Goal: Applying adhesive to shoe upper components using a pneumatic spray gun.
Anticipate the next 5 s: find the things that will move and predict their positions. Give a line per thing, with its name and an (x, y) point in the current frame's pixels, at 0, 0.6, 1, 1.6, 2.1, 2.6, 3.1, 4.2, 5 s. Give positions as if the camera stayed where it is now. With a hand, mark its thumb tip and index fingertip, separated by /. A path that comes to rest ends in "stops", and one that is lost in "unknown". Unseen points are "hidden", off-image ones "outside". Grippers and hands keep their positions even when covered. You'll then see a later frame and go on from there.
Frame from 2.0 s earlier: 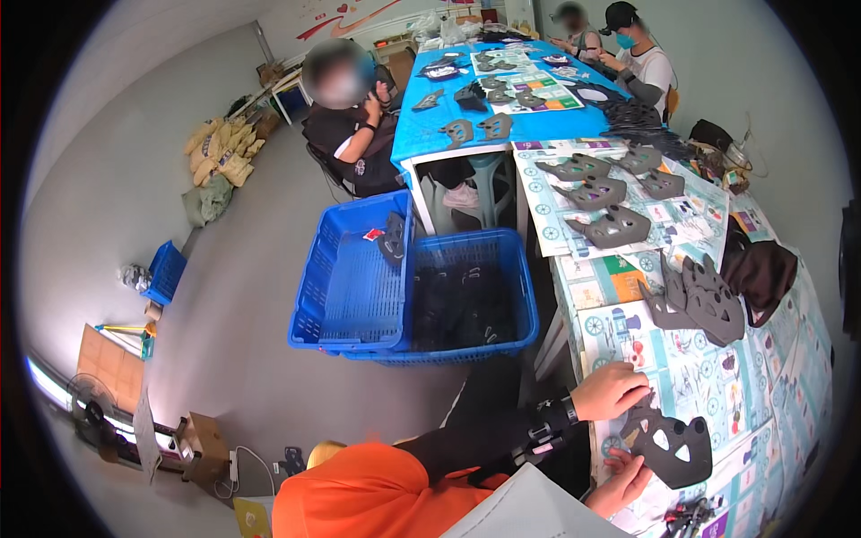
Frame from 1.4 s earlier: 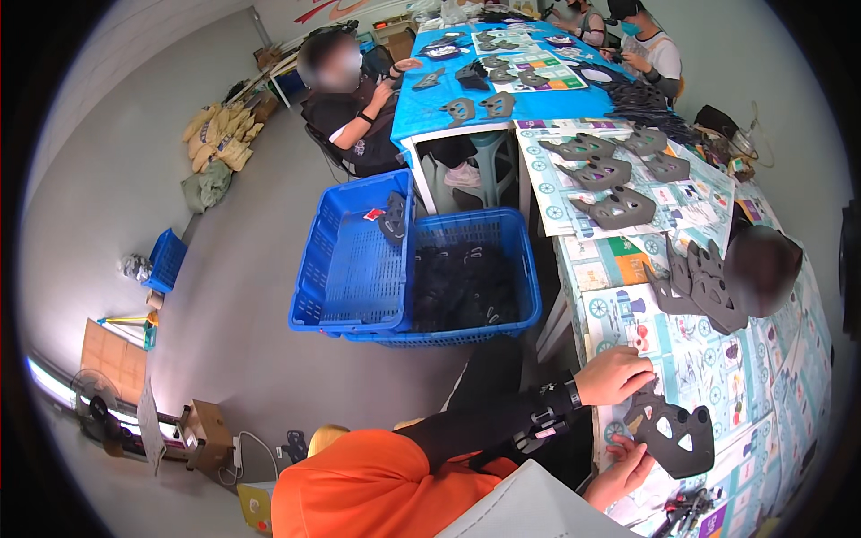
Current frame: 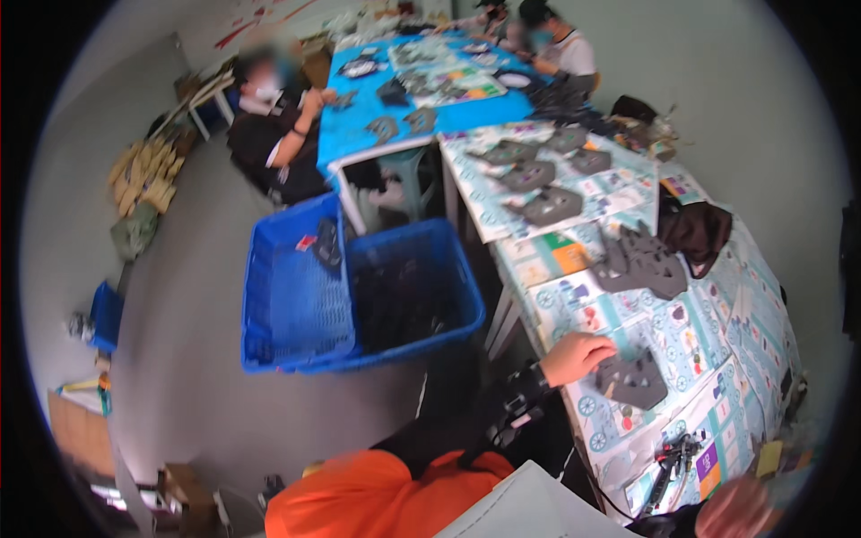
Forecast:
gray shoe upper panel with cutouts: (632, 379) (639, 384) stops
black and red pneumatic spray gun: (677, 457) (679, 459) (678, 456) (675, 457) (676, 453) (677, 457) (711, 452) (647, 413) (661, 421)
left hand: (608, 350)/(610, 347) (613, 365)/(609, 363) (609, 362)/(604, 360) (609, 364)/(603, 362) (608, 364)/(602, 362) (610, 366)/(605, 363) (617, 367)/(613, 366) (608, 373)/(603, 373) (606, 373)/(603, 371)
right hand: (734, 506)/(741, 472) (670, 473)/(692, 456) (653, 477)/(684, 462) (651, 484)/(680, 471) (652, 473)/(691, 451) (654, 477)/(679, 464) (696, 484)/(703, 453) (634, 436)/(631, 422) (648, 444)/(645, 429)

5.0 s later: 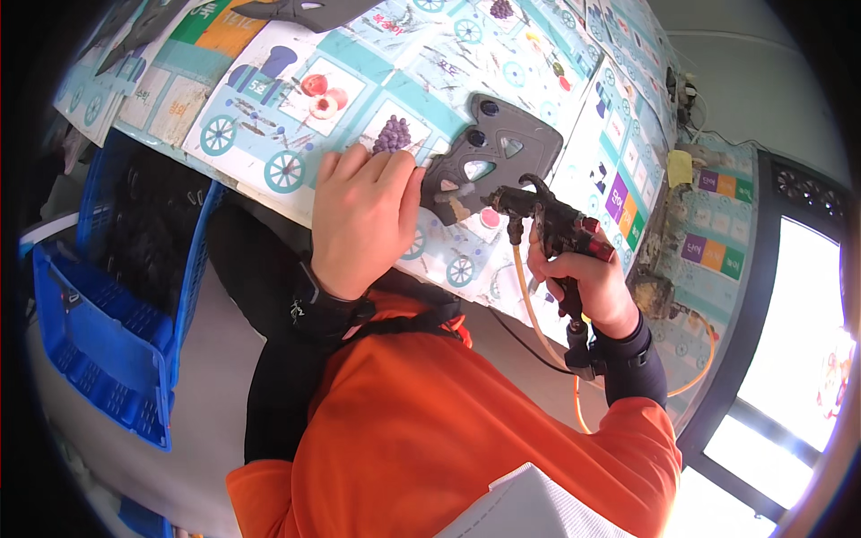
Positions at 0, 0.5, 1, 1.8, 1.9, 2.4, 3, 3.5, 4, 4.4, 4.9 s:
gray shoe upper panel with cutouts: (494, 159) (493, 160) (492, 158) (492, 160) (492, 160) (491, 160) (491, 161) (489, 160) (417, 91) hidden outside
black and red pneumatic spray gun: (558, 225) (584, 207) (594, 187) (577, 201) (579, 208) (562, 197) (557, 227) (537, 228) (590, 202) (582, 206) (580, 210)
right hand: (550, 266)/(533, 237) (572, 243)/(559, 217) (582, 217)/(569, 197) (566, 235)/(553, 214) (566, 240)/(553, 218) (552, 238)/(536, 211) (549, 269)/(534, 247) (535, 268)/(511, 241) (577, 225)/(594, 204) (565, 226)/(588, 201) (560, 234)/(586, 204)

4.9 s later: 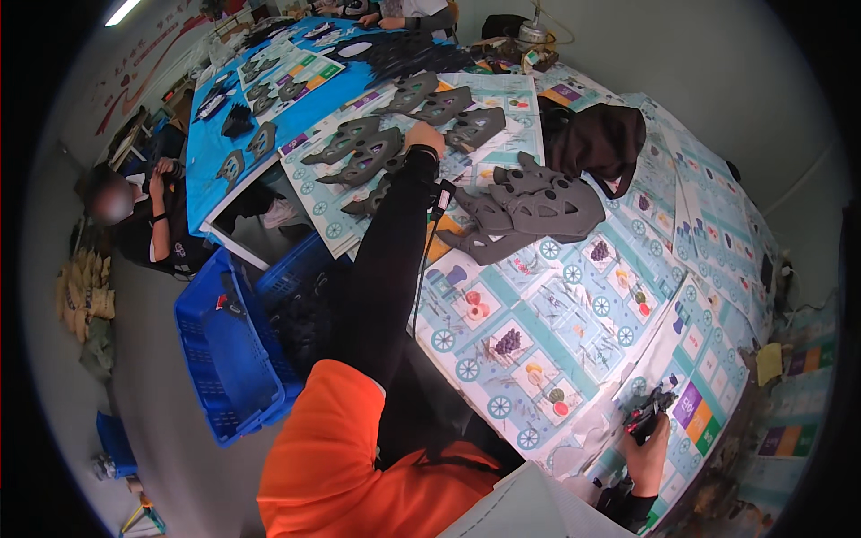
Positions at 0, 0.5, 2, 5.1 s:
gray shoe upper panel with cutouts: (554, 202) (556, 202) (560, 381) (549, 377)
black and red pneumatic spray gun: (648, 414) (646, 408) (581, 434) (617, 418)
left hand: (442, 138)/(434, 141) (522, 229)/(507, 199) (513, 384)/(512, 382) (514, 384)/(511, 382)
right hand: (627, 434)/(656, 409) (632, 427)/(654, 402) (570, 468)/(560, 438) (601, 433)/(600, 431)

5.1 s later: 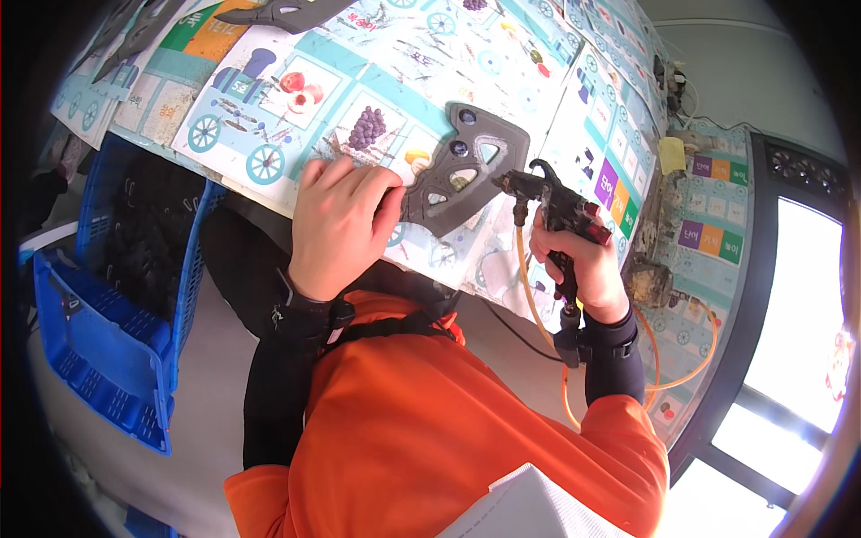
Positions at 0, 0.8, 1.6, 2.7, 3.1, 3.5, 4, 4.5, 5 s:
black and red pneumatic spray gun: (564, 210) (544, 230) (523, 244) (570, 187) stops
right hand: (547, 233)/(543, 230) (526, 262)/(519, 249) (511, 279)/(497, 261) (553, 193)/(581, 168) (571, 197)/(605, 177) (532, 184)/(554, 173) (416, 211)/(414, 198) (512, 182)/(541, 145) (747, 139)/(758, 107)

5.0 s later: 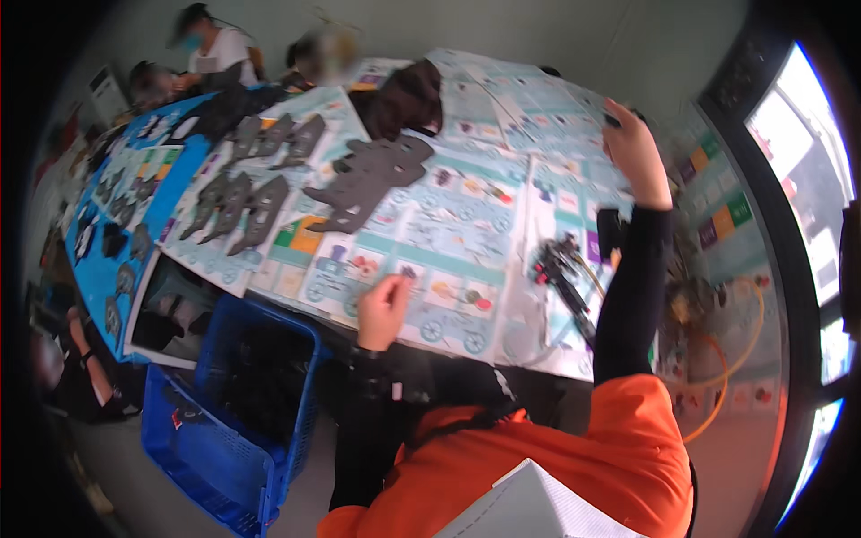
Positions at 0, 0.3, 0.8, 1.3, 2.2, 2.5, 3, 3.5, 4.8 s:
left hand: (409, 286)/(408, 286) (417, 283)/(413, 286) (416, 288)/(410, 290) (414, 281)/(409, 285) (415, 280)/(412, 283) (409, 281)/(407, 281) (414, 283)/(410, 284) (423, 282)/(422, 270) (393, 185)/(377, 170)
right hand: (612, 131)/(609, 98) (511, 379)/(475, 268) (392, 372)/(380, 336) (429, 349)/(441, 354) (622, 327)/(662, 225) (533, 206)/(514, 170) (431, 337)/(423, 324) (433, 335)/(427, 328) (434, 337)/(432, 333)

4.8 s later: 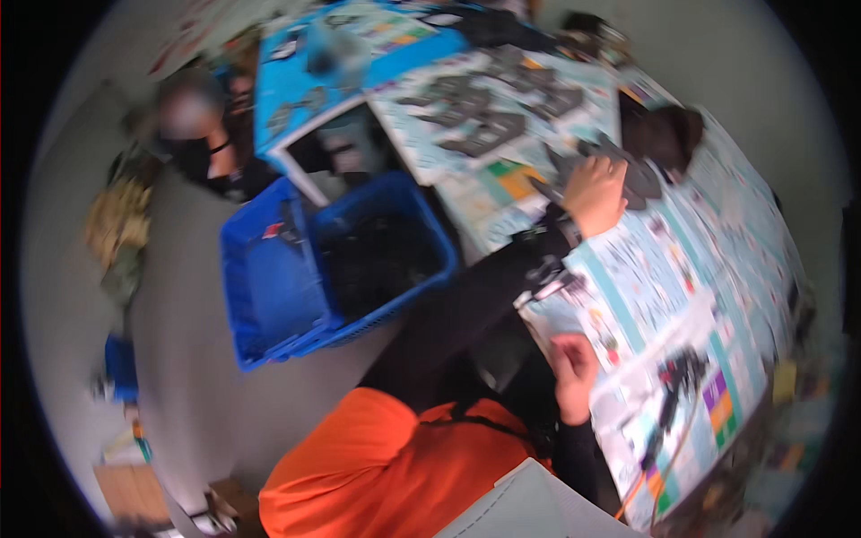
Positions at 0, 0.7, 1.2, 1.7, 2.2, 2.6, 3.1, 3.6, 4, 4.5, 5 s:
gray shoe upper panel with cutouts: (624, 175) (613, 170) (614, 172) (617, 320) (604, 311) (651, 337) (622, 335) stops
black and red pneumatic spray gun: (681, 375) (681, 375) (681, 375) (681, 375) (681, 375) (682, 390) (701, 383) (636, 367) (626, 371) (625, 372) (643, 373)
left hand: (622, 200)/(620, 176) (569, 175)/(563, 159) (573, 169)/(574, 163) (571, 325)/(580, 305) (568, 306)/(579, 296) (589, 322)/(604, 305) (573, 307)/(568, 290) (571, 321)/(580, 316) stops
right hand: (556, 347)/(557, 343) (559, 344)/(559, 339) (550, 367)/(615, 316) (625, 331)/(628, 322) (525, 457)/(502, 426) (674, 394)/(701, 376) (681, 404)/(684, 377) (623, 381)/(618, 375) (612, 386)/(608, 378) (609, 388)/(605, 381) (628, 390)/(624, 382)

